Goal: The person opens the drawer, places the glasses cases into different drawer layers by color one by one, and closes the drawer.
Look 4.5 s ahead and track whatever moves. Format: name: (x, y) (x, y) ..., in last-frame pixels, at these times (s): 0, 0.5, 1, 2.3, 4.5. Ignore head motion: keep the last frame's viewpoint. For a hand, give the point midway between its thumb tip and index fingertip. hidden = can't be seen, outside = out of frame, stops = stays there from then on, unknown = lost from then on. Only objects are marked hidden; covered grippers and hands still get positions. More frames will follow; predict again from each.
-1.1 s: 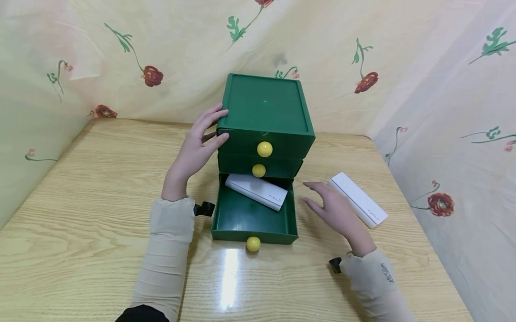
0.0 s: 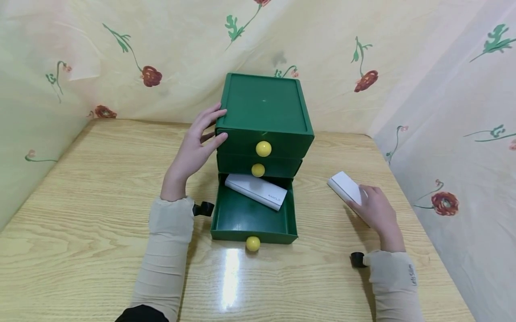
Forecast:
white glasses case: (356, 199) (356, 198) (349, 199) (301, 203) (250, 210)
right hand: (362, 193) (363, 197) (356, 196) (315, 208) (258, 213)

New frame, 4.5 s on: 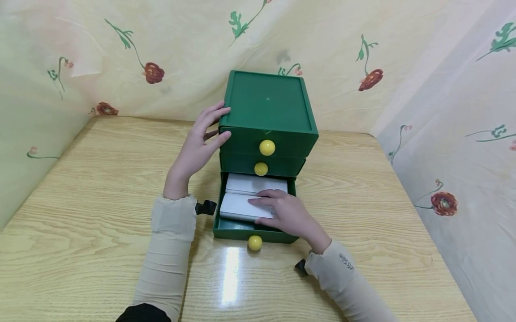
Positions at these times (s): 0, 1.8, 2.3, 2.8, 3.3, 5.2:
green drawer with yellow knob: (256, 233) (256, 233) (256, 233) (256, 233) (254, 226) (258, 220)
right hand: (261, 212) (265, 214) (269, 223) (269, 227) (268, 219) (273, 238)

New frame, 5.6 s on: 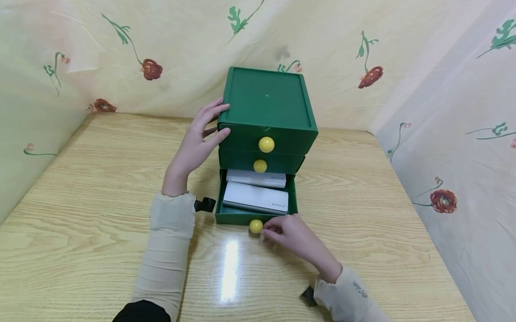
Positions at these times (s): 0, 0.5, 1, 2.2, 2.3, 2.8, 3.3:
green drawer with yellow knob: (256, 217) (256, 218) (256, 214) (256, 195) (257, 194) (257, 188) (257, 182)
white glasses case: (256, 198) (256, 198) (255, 195) (256, 181) (256, 180) (256, 177) hidden
right hand: (269, 235) (266, 233) (265, 227) (264, 206) (264, 205) (266, 198) (267, 192)

